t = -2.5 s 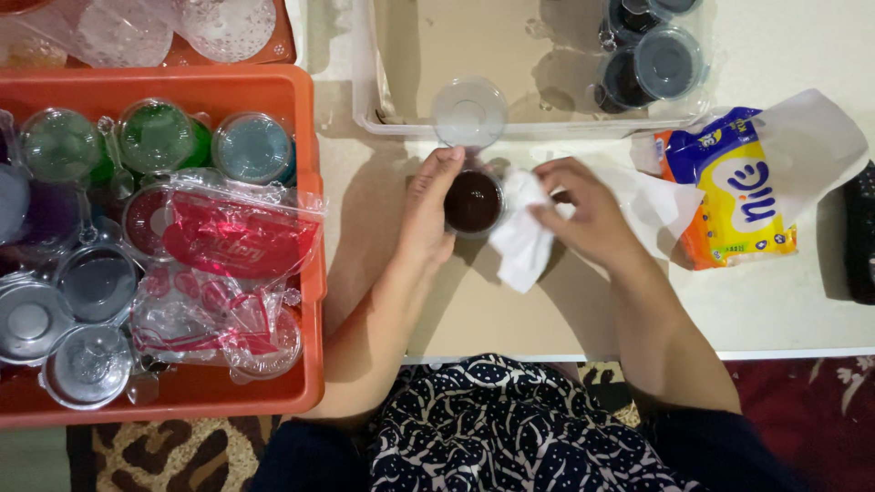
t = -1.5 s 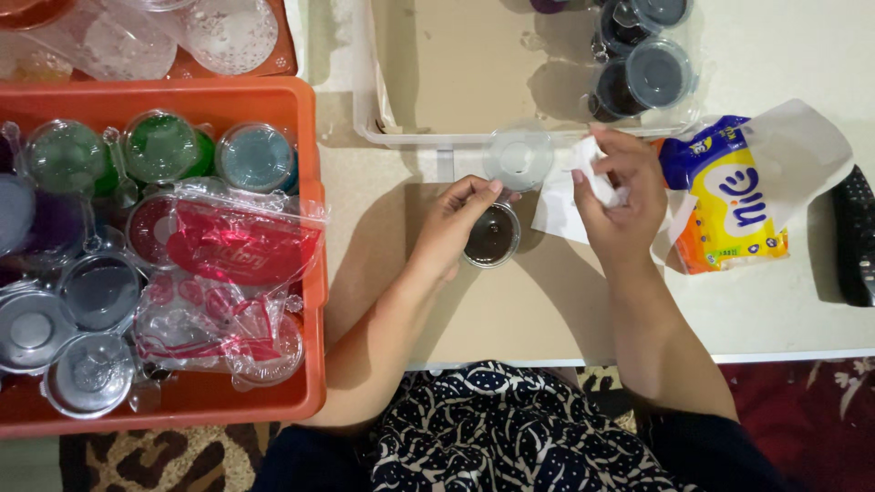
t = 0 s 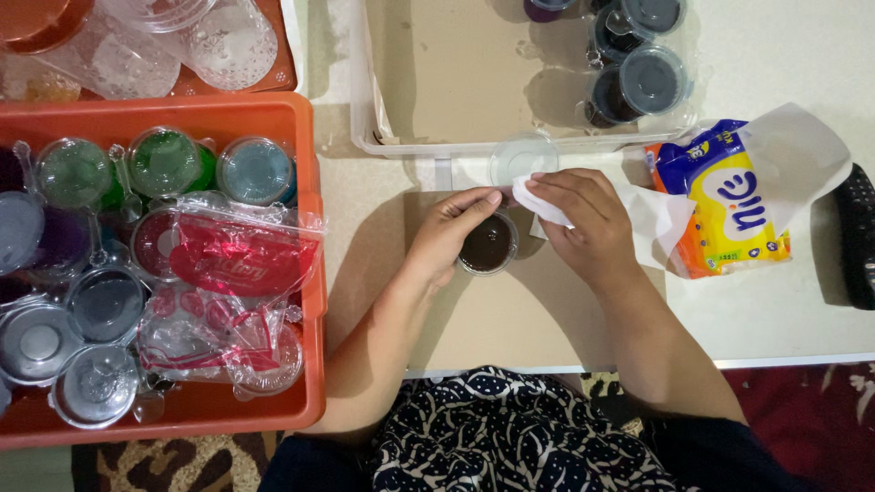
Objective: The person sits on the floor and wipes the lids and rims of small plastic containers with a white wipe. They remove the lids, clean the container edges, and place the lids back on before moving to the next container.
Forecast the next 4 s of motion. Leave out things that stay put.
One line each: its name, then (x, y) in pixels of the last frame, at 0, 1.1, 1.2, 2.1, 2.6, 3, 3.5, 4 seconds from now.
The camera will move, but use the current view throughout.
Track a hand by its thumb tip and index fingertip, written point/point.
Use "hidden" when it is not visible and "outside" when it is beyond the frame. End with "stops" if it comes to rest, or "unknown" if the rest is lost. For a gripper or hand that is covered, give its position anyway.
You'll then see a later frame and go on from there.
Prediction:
right hand: (539, 206)/(532, 185) (547, 208)/(534, 188) (538, 219)/(524, 199) (551, 198)/(543, 177) (541, 213)/(529, 190) (536, 226)/(521, 190) (548, 199)/(537, 175) (542, 209)/(530, 181)

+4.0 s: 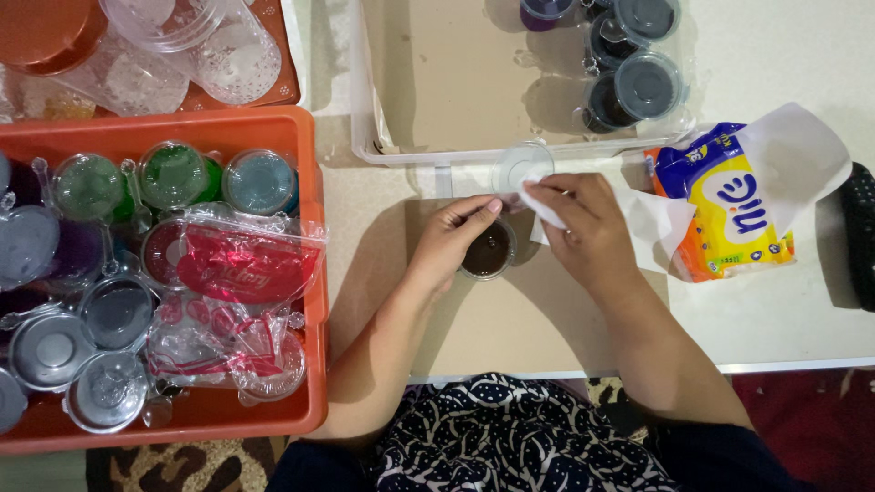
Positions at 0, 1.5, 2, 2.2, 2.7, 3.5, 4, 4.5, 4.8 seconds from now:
white tissue wipe: (543, 206) (556, 199) (549, 203) (549, 203) (538, 212) (543, 206) (528, 218) (534, 211) (526, 219)
right hand: (542, 214)/(529, 186) (556, 203)/(542, 174) (548, 207)/(534, 183) (547, 208)/(532, 180) (539, 217)/(522, 188) (545, 213)/(528, 182) (538, 230)/(510, 200) (539, 219)/(517, 187) (540, 229)/(507, 200)

